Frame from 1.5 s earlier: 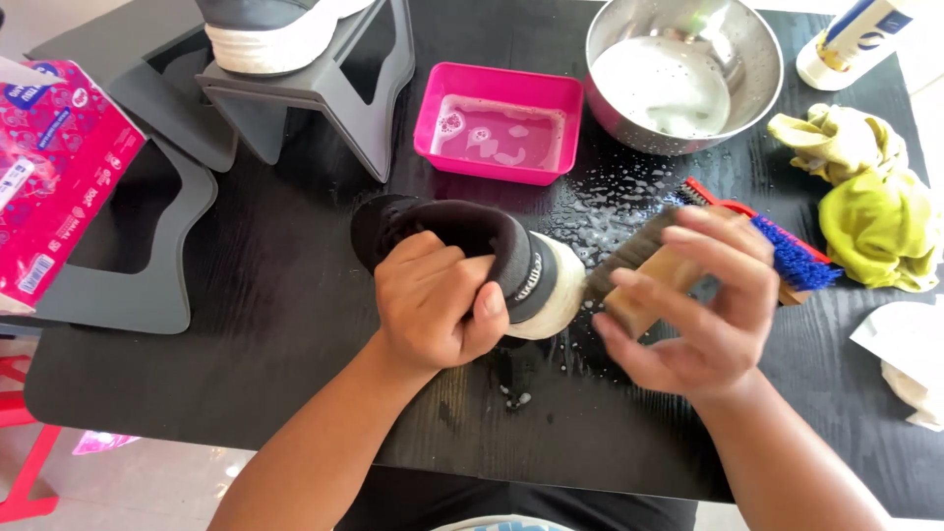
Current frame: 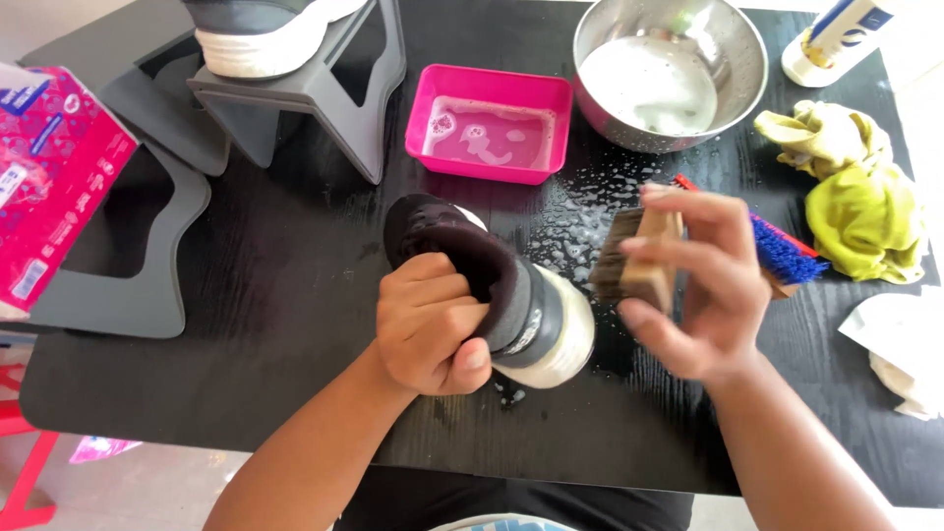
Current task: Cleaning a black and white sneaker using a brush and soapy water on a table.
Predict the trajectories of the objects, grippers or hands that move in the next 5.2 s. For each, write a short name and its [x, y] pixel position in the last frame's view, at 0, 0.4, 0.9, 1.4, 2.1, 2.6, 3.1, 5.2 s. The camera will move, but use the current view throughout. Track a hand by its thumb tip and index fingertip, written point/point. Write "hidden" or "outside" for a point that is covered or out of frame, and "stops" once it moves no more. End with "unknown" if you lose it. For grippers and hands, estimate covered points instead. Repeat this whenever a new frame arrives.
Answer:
black sneaker with white sole: [487, 286] [493, 286] [462, 264] [453, 240] [441, 219] [441, 217] [436, 236] [442, 242]
wooden brush with dark bristles: [642, 263] [623, 272] [597, 342] [604, 275] [596, 253] [619, 244] [568, 302] [581, 281]
left hand: [476, 344]/[484, 326] [480, 352]/[481, 336] [510, 295]/[494, 290] [540, 231]/[507, 237] [538, 197]/[497, 229] [524, 198]/[486, 227] [525, 214]/[486, 246] [522, 240]/[494, 245]
right hand: [632, 304]/[633, 249] [617, 291]/[601, 250] [570, 401]/[573, 340] [547, 315]/[572, 293] [545, 286]/[582, 298] [570, 261]/[589, 269] [533, 320]/[538, 329] [538, 320]/[555, 290]

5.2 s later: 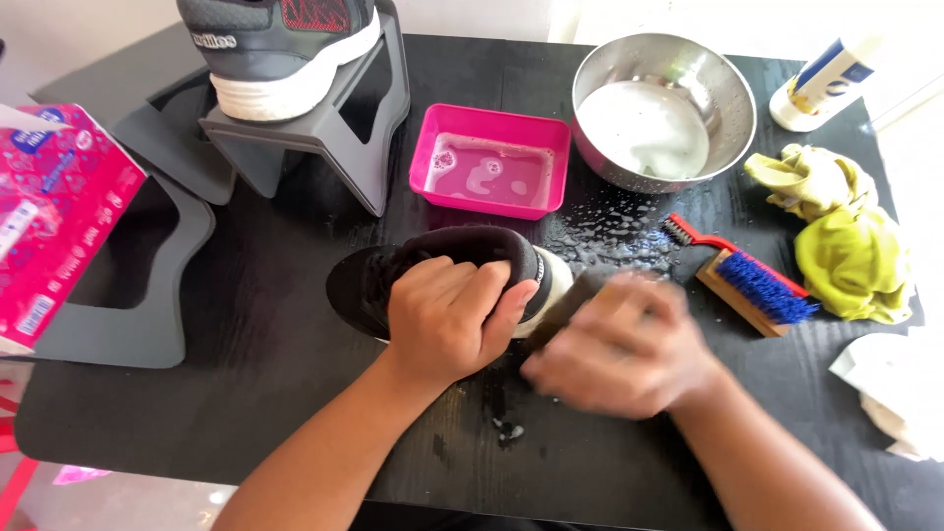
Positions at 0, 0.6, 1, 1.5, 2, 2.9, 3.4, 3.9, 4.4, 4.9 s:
wooden brush with dark bristles: [583, 322] [610, 310] [620, 334] [619, 289] [631, 314] [590, 334] [648, 274] [643, 288] [585, 340] [613, 303]
left hand: [526, 283]/[499, 285] [526, 288]/[501, 289] [528, 312]/[508, 307] [526, 315]/[518, 297] [517, 312]/[509, 295] [516, 304]/[504, 288] [519, 305]/[510, 285] [522, 308]/[513, 287] [519, 307]/[503, 298] [518, 306]/[504, 290]
right hand: [540, 358]/[557, 331] [579, 362]/[585, 338] [623, 396]/[607, 345] [611, 344]/[594, 282] [603, 373]/[604, 320] [551, 386]/[564, 368] [589, 322]/[602, 318] [587, 341]/[612, 304] [554, 373]/[568, 369] [559, 353]/[587, 321]

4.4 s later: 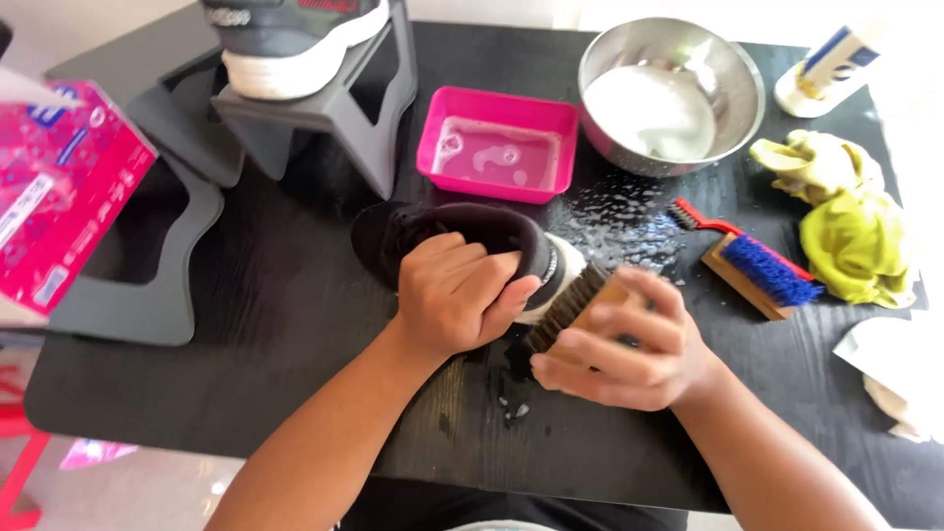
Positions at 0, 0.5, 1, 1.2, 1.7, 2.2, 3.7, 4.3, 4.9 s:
black sneaker with white sole: [466, 255] [465, 252] [461, 251] [462, 249] [469, 251] [475, 268] [478, 272] [470, 249] [469, 247]
wooden brush with dark bristles: [587, 316] [614, 279] [638, 278] [581, 296] [633, 289] [613, 315] [636, 271] [622, 282] [589, 318]
left hand: [523, 280]/[506, 275] [521, 279]/[507, 267] [512, 259]/[500, 256] [513, 257]/[501, 255] [513, 265]/[504, 262] [524, 290]/[511, 291] [542, 298]/[516, 292] [530, 273]/[505, 267] [533, 266]/[502, 265]
right hand: [557, 348]/[570, 344] [561, 329]/[588, 298] [570, 306]/[593, 325] [528, 342]/[535, 346] [563, 331]/[583, 344] [582, 347]/[586, 335] [629, 312]/[620, 244] [594, 329]/[613, 315] [545, 356]/[567, 340]

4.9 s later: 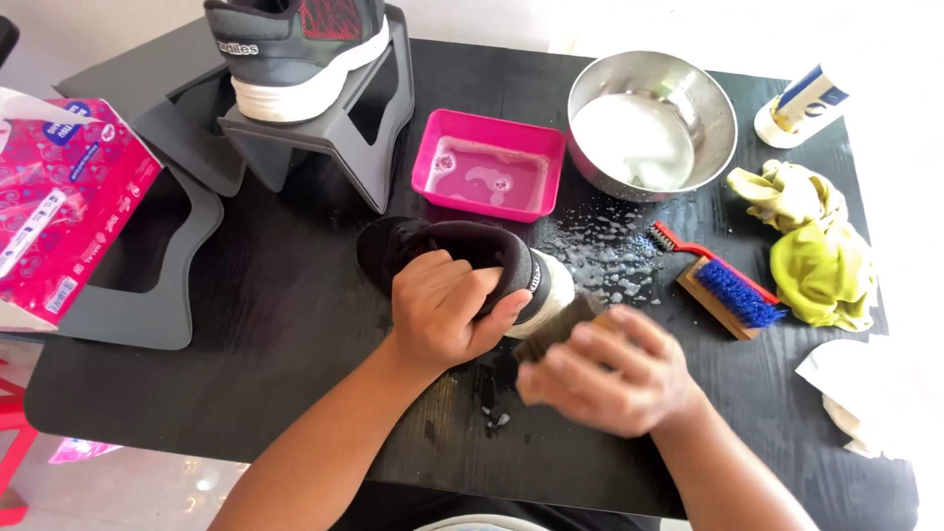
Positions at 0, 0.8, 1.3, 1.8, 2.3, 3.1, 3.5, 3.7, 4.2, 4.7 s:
black sneaker with white sole: [465, 271] [462, 272] [463, 275] [463, 278] [463, 271] [459, 276] [461, 273] [467, 272] [478, 285] [484, 292]
wooden brush with dark bristles: [572, 339] [594, 313] [643, 296] [577, 345] [627, 296] [629, 308] [568, 352] [581, 319] [653, 287] [613, 340]
left hand: [522, 292]/[494, 288] [518, 294]/[493, 290] [518, 295]/[492, 290] [537, 303]/[503, 296] [525, 294]/[498, 287] [530, 297]/[496, 291] [525, 285]/[493, 287] [522, 292]/[502, 286] [524, 320]/[507, 311] [528, 340]/[500, 330]
right hand: [530, 372]/[551, 359] [557, 349]/[589, 317] [592, 345]/[623, 316] [549, 375]/[573, 377] [564, 345]/[587, 348] [555, 355]/[583, 350] [534, 369]/[517, 385] [533, 351]/[542, 356] [613, 351]/[629, 295] [627, 374]/[606, 317]

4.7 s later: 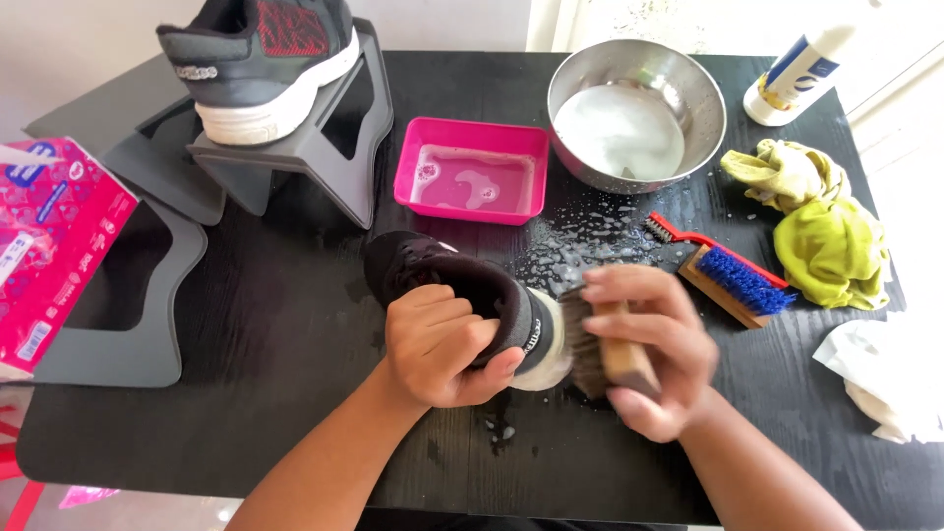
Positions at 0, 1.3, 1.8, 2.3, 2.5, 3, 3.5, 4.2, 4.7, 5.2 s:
black sneaker with white sole: [466, 302] [460, 300] [450, 293] [450, 292] [448, 293] [440, 287] [439, 288] [439, 293] [446, 296] [459, 298]
wooden brush with dark bristles: [608, 342] [618, 353] [582, 346] [646, 280] [580, 333] [618, 279] [555, 350] [583, 337] [586, 324] [632, 267]
left hand: [515, 350]/[487, 341] [513, 346]/[486, 335] [510, 320]/[484, 318] [519, 301]/[484, 304] [529, 296]/[492, 303] [531, 267]/[481, 296] [525, 269]/[479, 296] [527, 283]/[483, 302] [534, 305]/[495, 305] [533, 324]/[495, 318]
right hand: [625, 378]/[599, 317] [599, 403]/[605, 337] [555, 375]/[566, 354] [578, 324]/[609, 314] [531, 378]/[537, 378] [547, 330]/[565, 339] [532, 367]/[562, 367] [548, 367]/[568, 368] [539, 373]/[559, 364] [604, 322]/[620, 268]

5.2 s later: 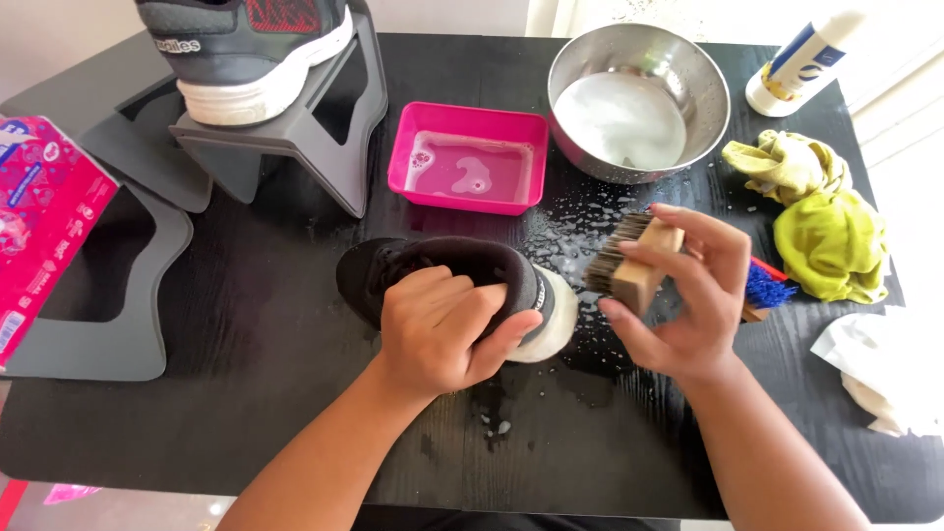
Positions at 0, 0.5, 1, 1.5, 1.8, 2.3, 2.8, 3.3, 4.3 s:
black sneaker with white sole: [457, 291] [463, 294] [460, 291] [448, 287] [445, 286] stops
wooden brush with dark bristles: [636, 261] [628, 322] [607, 280] [628, 297] [628, 275] [592, 328] [585, 308] [639, 281] [565, 326]
left hand: [533, 318]/[494, 312] [527, 336]/[507, 315] [526, 332]/[508, 311] [520, 302]/[486, 302] [516, 293]/[483, 299] [522, 298]/[489, 298] [520, 297]/[496, 287] [517, 285]/[483, 292] [519, 285]/[483, 293]
right hand: [606, 317]/[623, 261] [631, 375]/[610, 294] [593, 327]/[594, 276] [594, 356]/[610, 312] [582, 324]/[600, 287] [559, 389]/[573, 344] [545, 357]/[561, 319] [569, 318]/[593, 312] [515, 366]/[529, 370]

